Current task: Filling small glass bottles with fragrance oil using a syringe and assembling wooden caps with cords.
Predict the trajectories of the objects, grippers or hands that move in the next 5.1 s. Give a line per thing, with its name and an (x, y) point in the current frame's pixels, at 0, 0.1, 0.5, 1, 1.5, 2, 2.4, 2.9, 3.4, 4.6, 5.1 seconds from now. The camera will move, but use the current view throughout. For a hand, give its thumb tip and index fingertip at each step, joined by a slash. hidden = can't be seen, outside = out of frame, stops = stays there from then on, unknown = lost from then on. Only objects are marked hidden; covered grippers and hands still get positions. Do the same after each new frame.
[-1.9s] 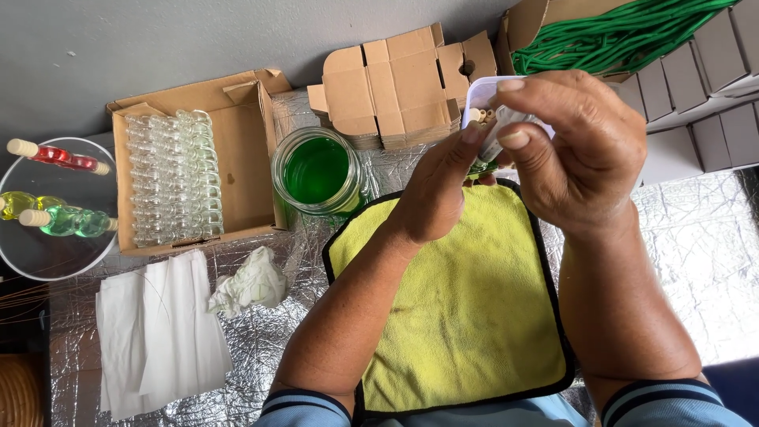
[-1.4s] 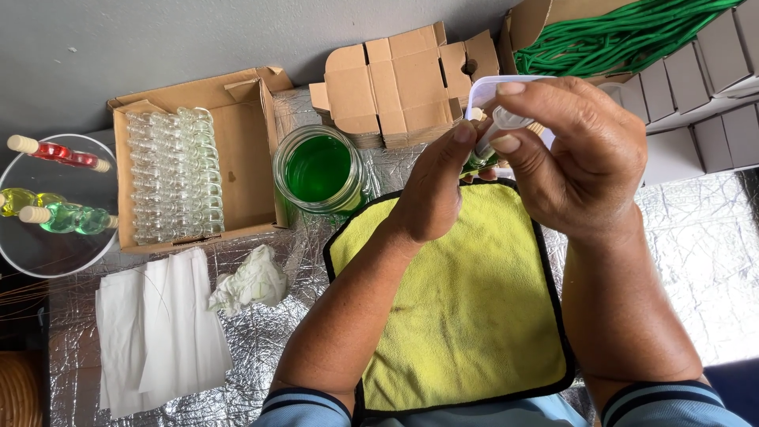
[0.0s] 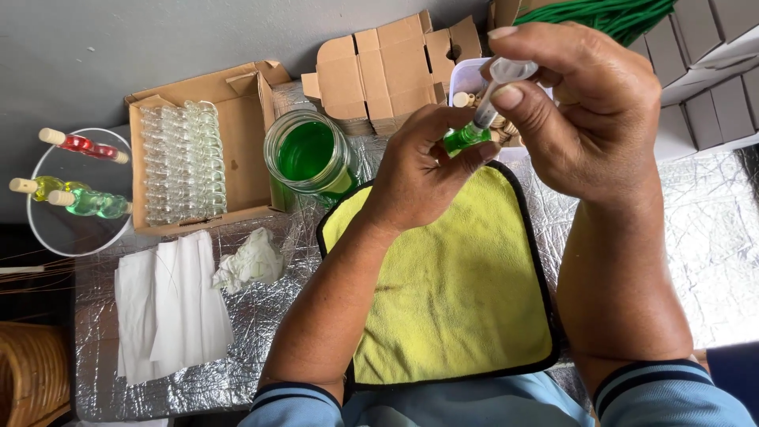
clear plastic syringe: (496, 93) (504, 98) (607, 61) (608, 72) (602, 81) (587, 96) stops
small glass bottle of green oil: (465, 138) (460, 139) (458, 194) (453, 204) (459, 203) (453, 199) (453, 198) (449, 197) stops
left hand: (492, 151)/(488, 123) (486, 153)/(487, 124) (478, 205)/(476, 182) (473, 213)/(471, 191) (478, 212)/(476, 189) (472, 207)/(469, 185) (471, 209)/(469, 184) (463, 211)/(460, 180) (460, 213)/(458, 184) stops
right hand: (499, 88)/(505, 41) (505, 90)/(511, 44) (624, 59)/outside (614, 60)/(631, 30) (589, 84)/(602, 57) (589, 130)/(593, 118) (573, 193)/(585, 150) (567, 192)/(584, 159) (570, 184)/(580, 151) (573, 183)/(581, 187) (576, 187)/(592, 166)

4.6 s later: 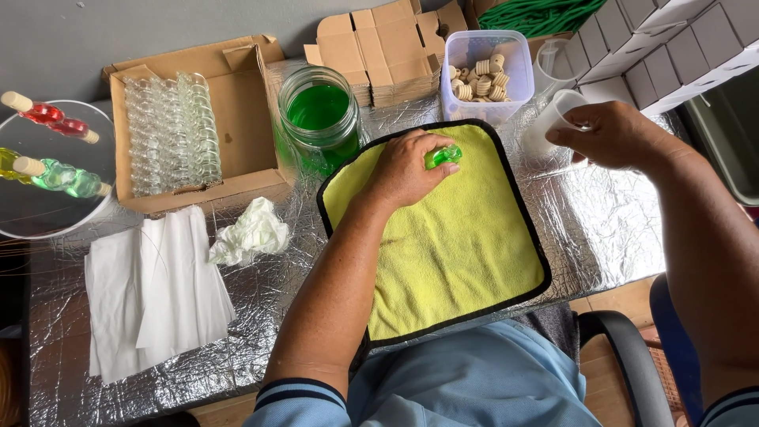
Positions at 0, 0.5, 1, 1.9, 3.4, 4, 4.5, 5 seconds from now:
small glass bottle of green oil: (442, 155) (442, 157) (442, 157) (441, 157) (430, 155) (427, 155) (426, 156) (440, 148)
left hand: (455, 166)/(453, 145) (455, 168)/(453, 147) (456, 166)/(454, 146) (455, 166)/(450, 144) (445, 160)/(438, 144) (444, 162)/(436, 151) (445, 161)/(437, 153) (461, 156)/(444, 152)
right hand: (551, 135)/(555, 142) (552, 141)/(562, 125) (553, 136)/(552, 132) (507, 161)/(498, 152) (445, 144)/(438, 141) (441, 152)/(433, 142) (443, 146)/(430, 140) (451, 142)/(446, 127)

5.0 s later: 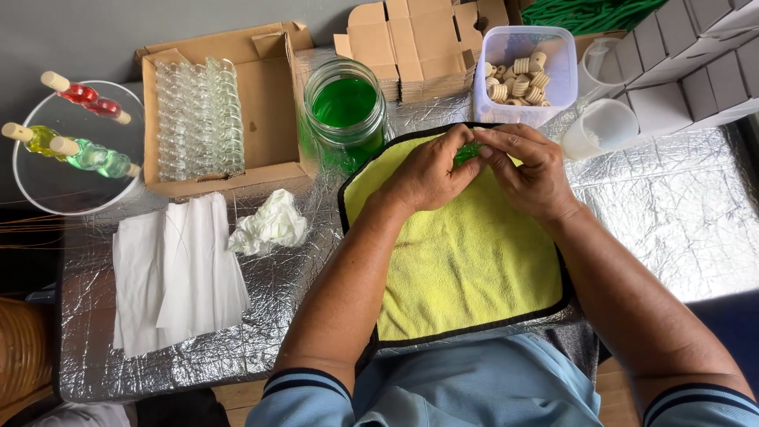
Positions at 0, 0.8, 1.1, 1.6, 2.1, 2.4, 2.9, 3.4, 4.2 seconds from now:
small glass bottle of green oil: (467, 152) (468, 158) (468, 157) (465, 155) (455, 149) (453, 147) (447, 143) (451, 138) (486, 288)
left hand: (489, 163)/(471, 156) (476, 127)/(492, 144) (472, 130)/(488, 135) (468, 130)/(476, 158) (455, 120)/(474, 148) (453, 118)/(472, 145) (447, 109)/(471, 133) (436, 99)/(472, 127) (520, 294)/(499, 302)
right hand: (479, 146)/(476, 131) (482, 152)/(476, 129) (483, 152)/(477, 122) (516, 125)/(521, 90) (535, 117)/(530, 110) (529, 116)/(533, 98) (490, 170)/(488, 159) (490, 165)/(487, 159) (495, 171)/(491, 163)

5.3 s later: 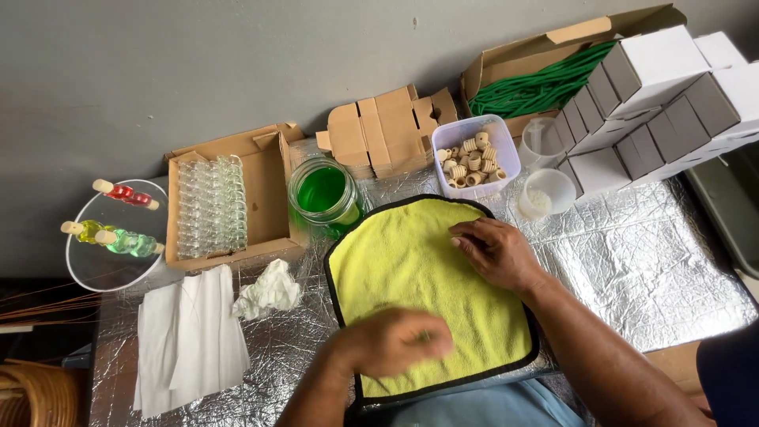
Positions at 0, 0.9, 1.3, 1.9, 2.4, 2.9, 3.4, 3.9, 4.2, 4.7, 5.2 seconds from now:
small glass bottle of green oil: (423, 338) (374, 281) (286, 236) (312, 243) (328, 247) (382, 258) (405, 279) (411, 317) (398, 290) (376, 279) (381, 277)
left hand: (447, 346)/(447, 352) (372, 261)/(395, 280) (246, 235)/(283, 220) (278, 241)/(313, 227) (296, 239)/(332, 226) (375, 257)/(403, 257) (395, 282)/(412, 300) (429, 327)/(438, 333) (399, 288)/(411, 301) (372, 263)/(394, 276) (373, 265)/(397, 276)

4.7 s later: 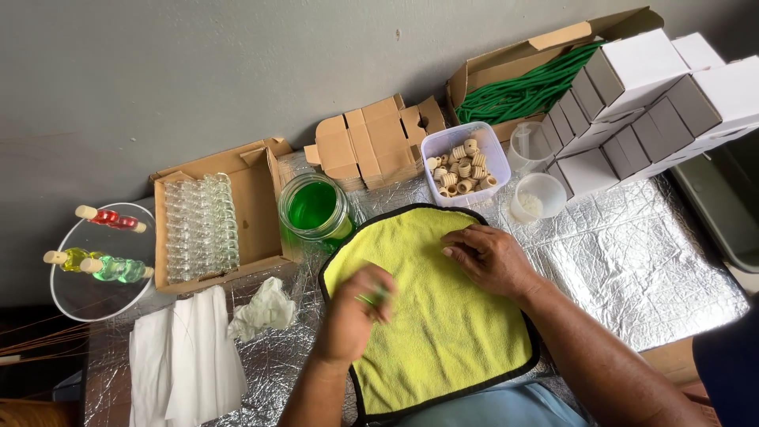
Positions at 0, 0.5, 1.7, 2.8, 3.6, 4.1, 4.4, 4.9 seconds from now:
small glass bottle of green oil: (374, 295) (379, 293) (430, 379) (431, 360) (313, 254) (344, 266) (421, 360) (436, 364)
left hand: (369, 279)/(391, 291) (369, 281)/(395, 291) (452, 407)/(448, 399) (454, 382)/(448, 384) (291, 253)/(323, 239) (324, 262)/(356, 261) (443, 385)/(435, 381) (457, 378)/(452, 387)

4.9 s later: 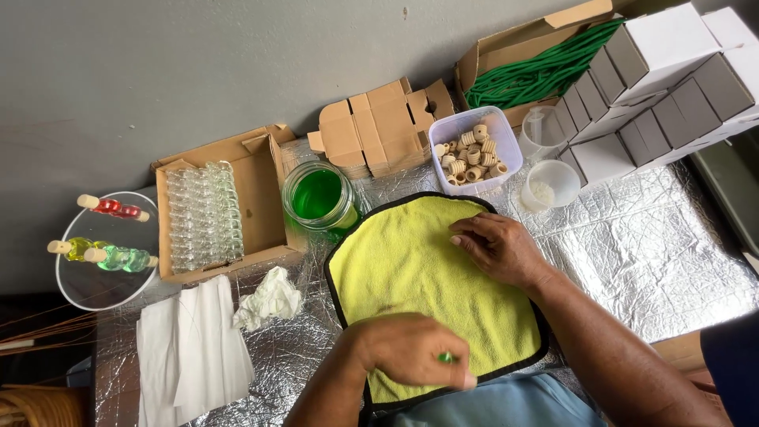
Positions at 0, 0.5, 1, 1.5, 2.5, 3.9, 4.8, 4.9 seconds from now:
small glass bottle of green oil: (445, 357) (434, 341) (377, 276) (309, 247) (432, 319) (362, 279) (463, 366) (421, 289)
left hand: (466, 371)/(460, 380) (454, 345)/(454, 355) (370, 261)/(395, 266) (272, 243)/(304, 231) (454, 328)/(463, 319) (350, 262)/(376, 267) (491, 387)/(486, 386) (428, 302)/(431, 322)

